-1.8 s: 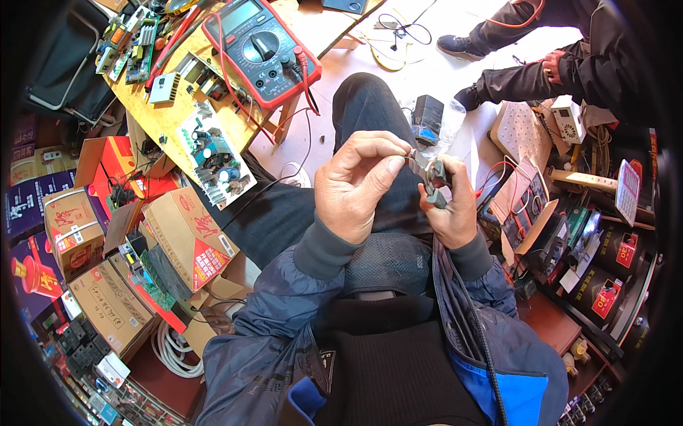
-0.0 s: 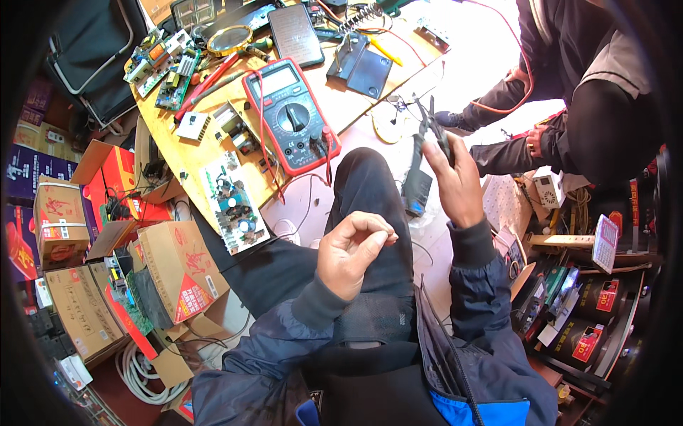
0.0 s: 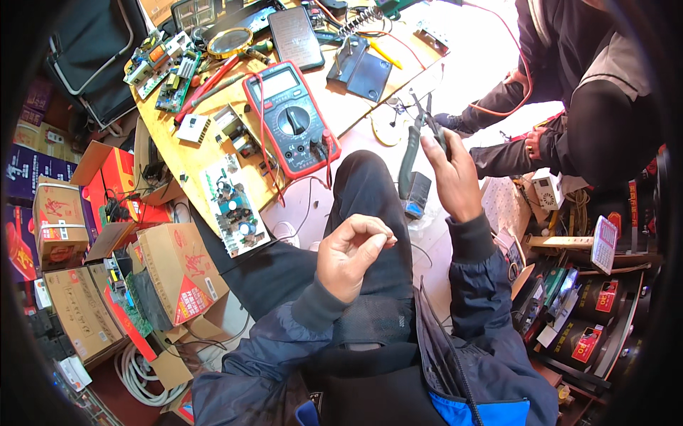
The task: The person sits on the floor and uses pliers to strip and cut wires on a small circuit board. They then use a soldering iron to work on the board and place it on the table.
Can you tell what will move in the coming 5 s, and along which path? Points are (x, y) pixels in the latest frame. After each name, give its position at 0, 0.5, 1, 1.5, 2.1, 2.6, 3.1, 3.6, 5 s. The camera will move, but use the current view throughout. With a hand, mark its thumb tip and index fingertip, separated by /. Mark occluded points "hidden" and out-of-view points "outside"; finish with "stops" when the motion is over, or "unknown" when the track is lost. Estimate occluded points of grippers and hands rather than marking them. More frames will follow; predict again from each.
dark-handled cutting pliers: (424, 120) (391, 65) (413, 103) stops
tiny electronic component with wire leads: (391, 235) (382, 230) (377, 213) (393, 228) (393, 229) (392, 232) (394, 234) (391, 235) (395, 231)
left hand: (380, 237)/(383, 234) (372, 229)/(374, 226) (366, 215)/(371, 211) (383, 231)/(386, 225) (383, 236)/(384, 226) (385, 237)/(385, 230) (387, 239)/(387, 232) (383, 237)/(384, 230) (387, 240)/(393, 227)
right hand: (424, 145)/(433, 134) (411, 84)/(415, 76) (419, 153)/(416, 141) (396, 236)/(400, 222) (397, 236)/(403, 227) (394, 241)/(400, 231) (396, 243)/(400, 233) (397, 245)/(402, 233) (402, 233)/(397, 231)

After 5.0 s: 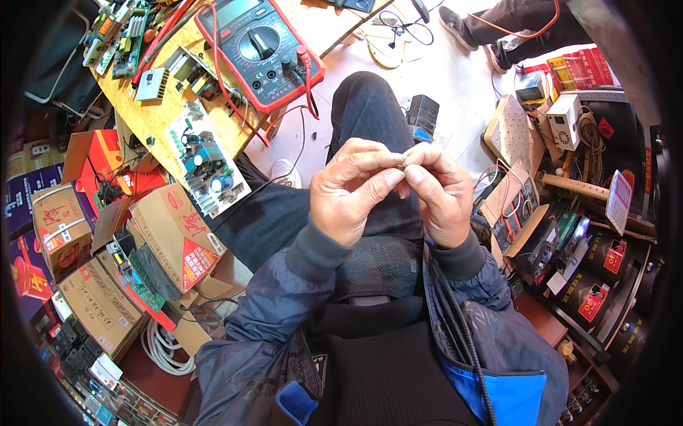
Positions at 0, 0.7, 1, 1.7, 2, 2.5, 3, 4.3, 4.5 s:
dark-handled cutting pliers: (418, 6) (418, 6) (418, 6) (418, 6) (418, 6) (418, 6) outside (424, 168) (421, 169)
tiny electronic component with wire leads: (403, 167) (395, 166) (399, 167) (391, 163) (391, 160) (383, 153) (380, 151) (390, 154) (394, 157)
left hand: (394, 178)/(400, 162) (386, 169)/(391, 163) (387, 169)/(394, 165) (382, 164)/(389, 165) (378, 159)/(387, 159) (373, 154)/(380, 152) (369, 153)/(375, 153) (373, 158)/(381, 153) (377, 158)/(384, 155)
right hand: (412, 169)/(405, 167) (406, 169)/(397, 168) (406, 175)/(400, 153) (400, 165)/(401, 163) (397, 161)/(396, 156) (435, 13)/(445, 12) (465, 31)/(455, 49) (423, 179)/(426, 155) (421, 179)/(423, 154)

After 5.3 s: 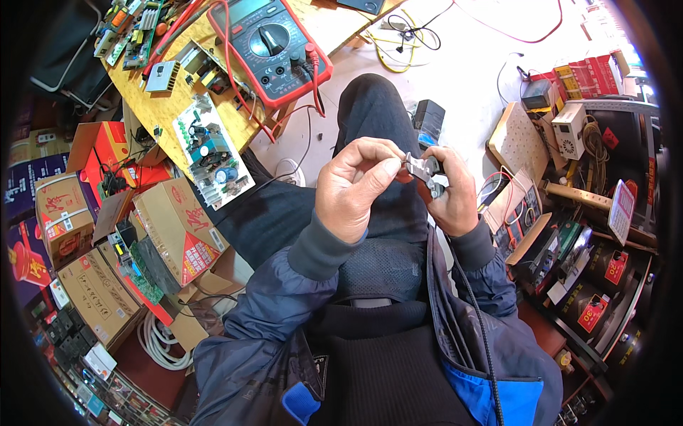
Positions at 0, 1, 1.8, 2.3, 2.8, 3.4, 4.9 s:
left hand: (389, 164)/(394, 160) (393, 169)/(398, 163) stops

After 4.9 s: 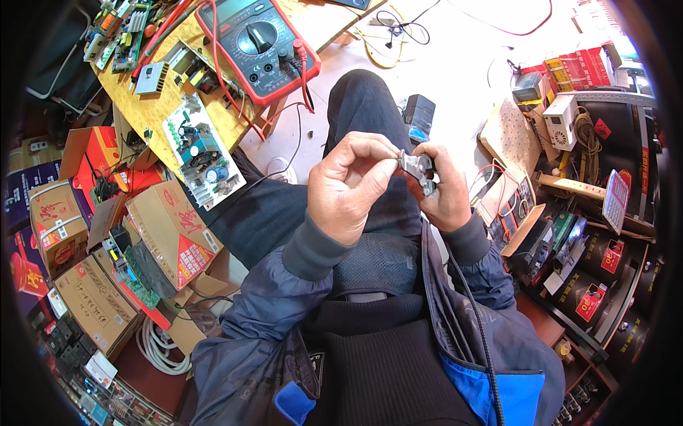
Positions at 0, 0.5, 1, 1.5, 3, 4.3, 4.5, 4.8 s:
dark-handled cutting pliers: (417, 168) (416, 170) (418, 170) (417, 170) (442, 151) outside outside outside
right hand: (413, 181)/(416, 154) (405, 175)/(417, 151) (411, 182)/(416, 155) (404, 174)/(417, 151) (409, 165)/(438, 137) outside outside (413, 55)/(405, 37)

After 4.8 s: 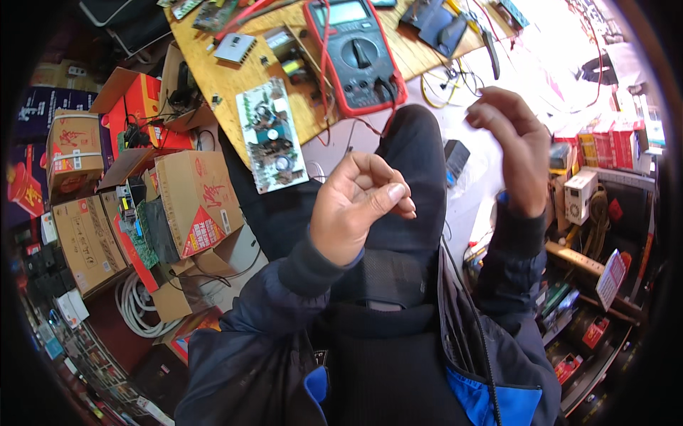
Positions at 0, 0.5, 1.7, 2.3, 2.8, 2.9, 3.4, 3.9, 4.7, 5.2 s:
tiny electronic component with wire leads: hidden (415, 210) (416, 207) (414, 201) (410, 189) (403, 187) (374, 189) (336, 195) (255, 153) hidden
left hand: (396, 189)/(389, 174) (409, 210)/(398, 191) (405, 204)/(410, 208) (407, 201)/(409, 202) (402, 196)/(402, 193) (395, 196)/(396, 191) (364, 197)/(365, 189) (313, 201)/(310, 193) (254, 165)/(252, 160) (259, 159)/(255, 154)
right hand: (481, 114)/(478, 95) (425, 205)/(413, 200) (428, 200)/(416, 198) (427, 199)/(418, 199) (420, 192)/(417, 192) (414, 191)/(411, 190) (385, 189)/(382, 190) (354, 187)/(354, 178) (317, 179)/(317, 175) (318, 172)/(317, 167)

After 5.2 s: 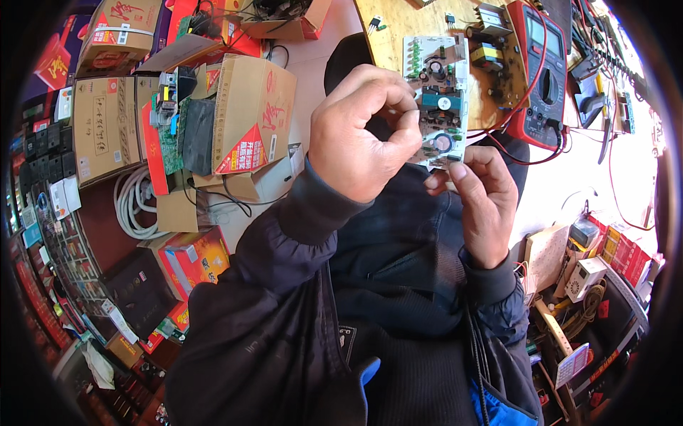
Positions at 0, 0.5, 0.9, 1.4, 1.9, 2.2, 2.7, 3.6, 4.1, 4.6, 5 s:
tiny electronic component with wire leads: hidden hidden hidden hidden hidden hidden hidden (491, 186) (482, 189) (480, 186) (464, 187)
white circuit board: (435, 103) (438, 108) (435, 108) (433, 105) (435, 102) (433, 103) (432, 101) (432, 101) (430, 101) (431, 106) (422, 116)
left hand: (407, 120)/(407, 113) (419, 110)/(419, 103) (419, 103)/(418, 97) (419, 101)/(414, 96) (421, 104)/(412, 97) (418, 97)/(410, 92) (417, 121)/(407, 115) (368, 137)/(388, 143) (375, 108)/(449, 115) (359, 118)/(447, 123) (332, 141)/(430, 133)
right hand: (459, 167)/(454, 158) (462, 159)/(453, 153) (456, 156)/(445, 151) (455, 154)/(443, 151) (456, 155)/(446, 151) (455, 154)/(445, 149) (465, 195)/(481, 178) (503, 194)/(507, 182) (508, 193)/(501, 182) (505, 187)/(498, 177) (490, 190)/(484, 181)

